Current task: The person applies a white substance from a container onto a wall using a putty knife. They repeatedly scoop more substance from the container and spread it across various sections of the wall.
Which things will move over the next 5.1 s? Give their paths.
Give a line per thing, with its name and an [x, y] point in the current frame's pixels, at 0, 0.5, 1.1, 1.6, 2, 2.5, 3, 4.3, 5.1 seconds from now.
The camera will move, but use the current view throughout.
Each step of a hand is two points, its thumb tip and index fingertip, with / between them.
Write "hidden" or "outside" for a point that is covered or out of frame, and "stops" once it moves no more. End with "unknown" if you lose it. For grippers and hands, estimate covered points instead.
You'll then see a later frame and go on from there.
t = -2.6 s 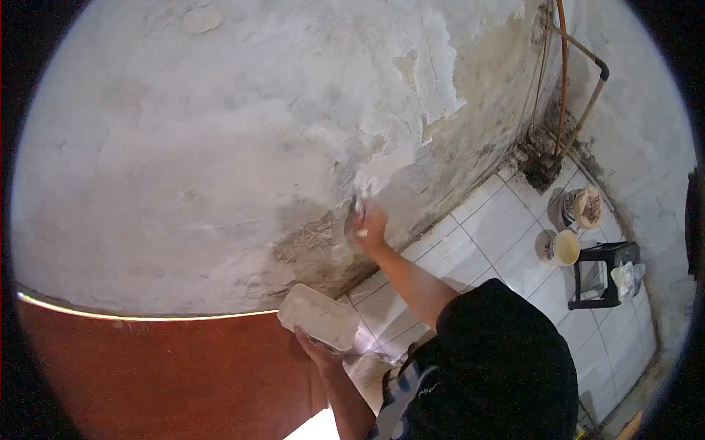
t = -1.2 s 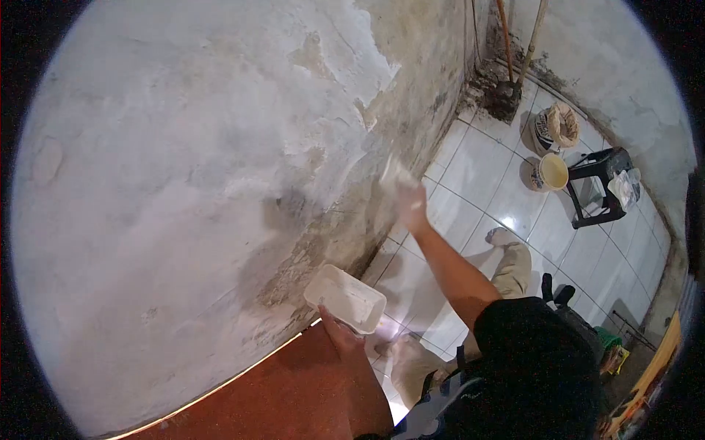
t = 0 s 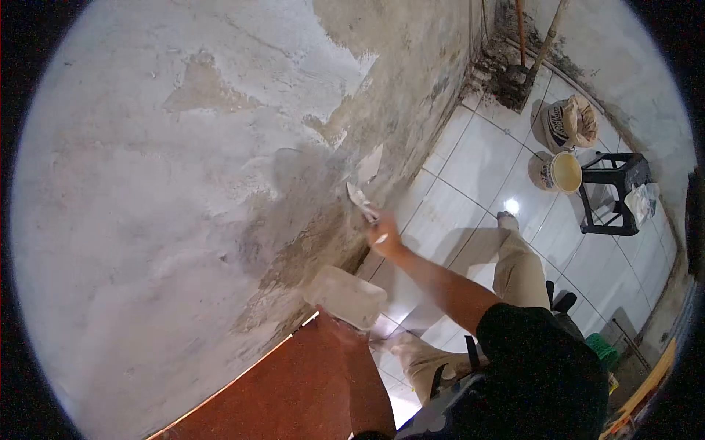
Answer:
putty knife with red handle: [360, 201] [396, 171] [365, 200] [375, 180] [368, 174] [395, 165] [363, 201] [369, 188] [320, 198]
rectangular plastic putty container: [346, 297] [348, 290] [344, 292] [345, 299] [345, 300] [365, 284] [346, 288] [338, 302] [318, 322]
left hand: [321, 309]/[333, 291] [331, 301]/[335, 282] [314, 302]/[329, 282] [314, 307]/[327, 288] [322, 310]/[337, 296] [336, 300]/[347, 278] [320, 302]/[326, 287] [309, 316]/[323, 299] [289, 332]/[301, 308]
right hand: [364, 215]/[366, 208] [391, 178]/[386, 178] [368, 207]/[370, 199] [373, 190]/[371, 186] [367, 196]/[369, 183] [386, 186]/[385, 173] [375, 228]/[367, 208] [381, 214]/[381, 202] [315, 218]/[325, 210]

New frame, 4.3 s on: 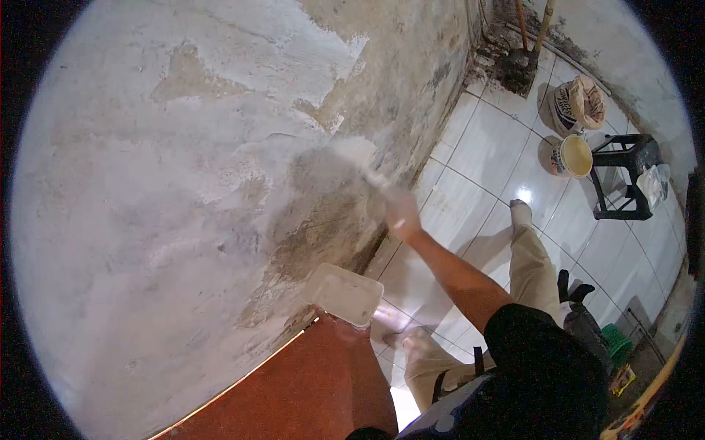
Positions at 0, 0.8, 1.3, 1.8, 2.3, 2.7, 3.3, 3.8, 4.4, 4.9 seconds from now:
putty knife with red handle: [372, 176] [319, 185] [401, 169] [392, 189] [375, 153] [324, 209] [317, 216] [393, 146] [302, 224] [334, 172]
rectangular plastic putty container: [345, 294] [323, 314] [338, 305] [340, 300] [336, 312] [338, 307] [336, 313] [335, 310] [330, 308] [327, 315]
left hand: [315, 308]/[329, 291] [294, 325]/[307, 301] [308, 312]/[322, 291] [310, 310]/[323, 289] [308, 320]/[319, 305] [309, 318]/[318, 297] [308, 325]/[319, 303] [304, 319]/[316, 301] [300, 318]/[310, 301] [299, 325]/[311, 306]
right hand: [387, 202]/[385, 190] [313, 205]/[325, 197] [390, 178]/[392, 177] [387, 204]/[383, 200] [366, 161]/[367, 161] [330, 225]/[330, 215] [324, 246]/[322, 225] [394, 160]/[396, 163] [311, 247]/[312, 235] [333, 200]/[337, 188]

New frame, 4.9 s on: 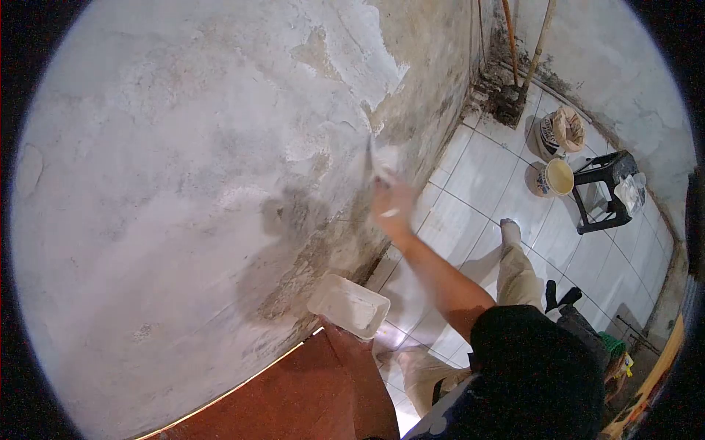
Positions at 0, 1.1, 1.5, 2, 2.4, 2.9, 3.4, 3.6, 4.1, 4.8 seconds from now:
putty knife with red handle: [377, 165] [346, 189] [410, 207] [368, 184] [402, 196] [345, 204] [411, 173] [397, 162] [336, 200] [383, 195]
rectangular plastic putty container: [349, 306] [341, 311] [349, 302] [357, 300] [356, 289] [359, 299] [354, 302] [357, 304] [350, 303] [364, 302]
left hand: [321, 316]/[333, 298] [311, 322]/[320, 309] [322, 311]/[332, 299] [329, 309]/[338, 293] [328, 300]/[339, 282] [331, 307]/[341, 288] [326, 313]/[336, 299] [332, 315]/[343, 299] [321, 313]/[329, 297] [341, 314]/[349, 297]
right hand: [375, 188]/[377, 179] [346, 220]/[345, 206] [412, 208]/[407, 210] [363, 199]/[363, 194] [404, 209]/[403, 210] [348, 228]/[345, 219] [410, 180]/[407, 183] [396, 167]/[393, 171] [342, 218]/[343, 212] [381, 214]/[380, 214]

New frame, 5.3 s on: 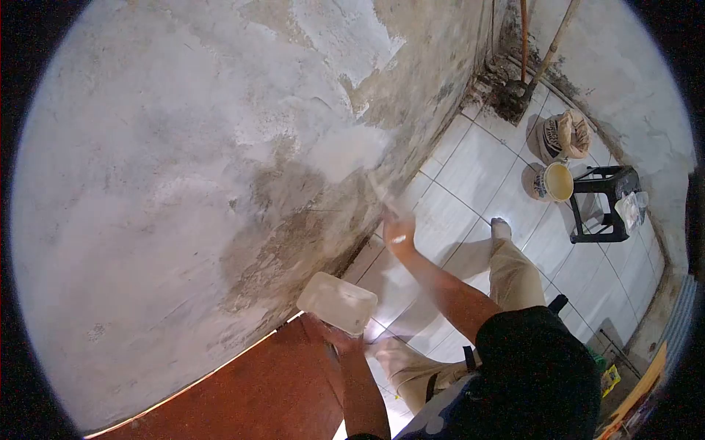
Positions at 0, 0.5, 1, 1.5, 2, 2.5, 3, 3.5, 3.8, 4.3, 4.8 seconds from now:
putty knife with red handle: [382, 194] [332, 215] [388, 167] [318, 207] [380, 212] [320, 244] [326, 213] [283, 377] outside hidden outside
rectangular plastic putty container: [337, 302] [321, 319] [321, 315] [307, 334] [317, 340] [293, 352] [312, 358] [252, 435] outside outside outside
left hand: [315, 312]/[325, 298] [305, 331]/[313, 316] [295, 324]/[303, 314] [281, 343]/[287, 341] [296, 348]/[310, 326] [269, 361]/[286, 338] [283, 371]/[296, 348] outside/[234, 422] outside outside outside
right hand: [382, 212]/[380, 205] [344, 238]/[338, 232] [390, 173]/[388, 171] [324, 229]/[322, 220] [377, 220]/[373, 225] [330, 258]/[331, 253] [318, 231]/[321, 233] [302, 381]/[306, 374] outside unknown

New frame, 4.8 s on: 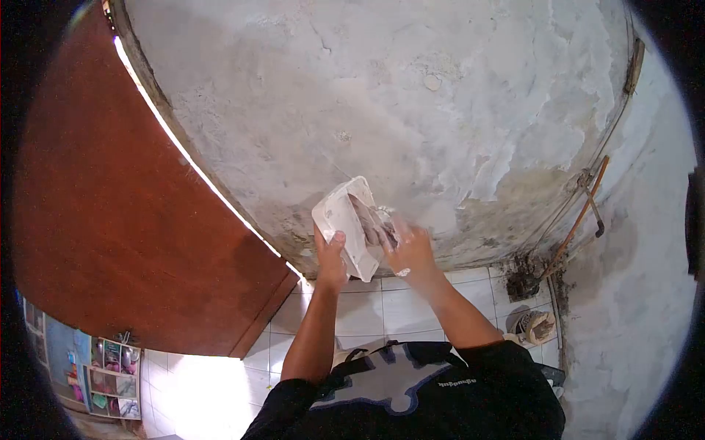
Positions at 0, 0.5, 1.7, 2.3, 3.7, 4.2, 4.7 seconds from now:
putty knife with red handle: [372, 221] [360, 245] [382, 277] [379, 269] [343, 231] [340, 227] [349, 238]
rectangular plastic putty container: [348, 227] [350, 232] [344, 254] [309, 273] hidden [276, 279] [296, 256]
left hand: [342, 231]/[327, 210] [329, 245]/[337, 217] [315, 247]/[341, 238] [287, 264]/[304, 261] unknown
right hand: [382, 233]/[389, 214] [370, 260]/[377, 239] [390, 282]/[387, 278] [381, 274]/[378, 272] [339, 236]/[344, 235] [336, 225]/[335, 228] [356, 241]/[358, 238]

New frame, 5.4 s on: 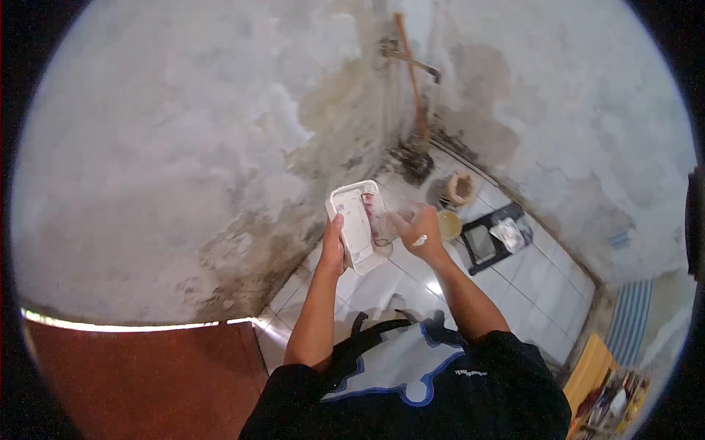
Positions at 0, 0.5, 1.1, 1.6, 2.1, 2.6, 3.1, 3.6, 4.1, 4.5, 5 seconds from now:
putty knife with red handle: [377, 220] [471, 202] [510, 189] [512, 216] [504, 214] [456, 210] [434, 215] [429, 211] [429, 211] [437, 203] [471, 155]
rectangular plastic putty container: [359, 225] [456, 202] [494, 184] [502, 212] [494, 214] [448, 216] [424, 219] [418, 212] [419, 213] [427, 206] [460, 164]
clear plastic cup: [523, 233] [523, 233] [523, 233] [523, 233] [523, 224] [500, 205] [453, 223] [445, 227] [446, 227] [452, 222] [509, 165]
left hand: [336, 216]/[350, 211] [445, 184]/[455, 191] [485, 167]/[491, 175] [495, 199]/[495, 204] [488, 203]/[488, 208] [439, 210]/[439, 210] [414, 212]/[417, 216] [410, 205]/[412, 210] [411, 207]/[413, 211] [418, 200]/[420, 204] [448, 160]/[450, 160]
right hand: [390, 220]/[399, 215] [478, 204]/[481, 202] [529, 200]/[523, 206] [522, 232]/[526, 229] [520, 231]/[521, 229] [497, 210]/[503, 206] [449, 226]/[458, 221] [437, 229]/[445, 223] [438, 230]/[446, 225] [448, 227]/[455, 219] [505, 173]/[512, 163]

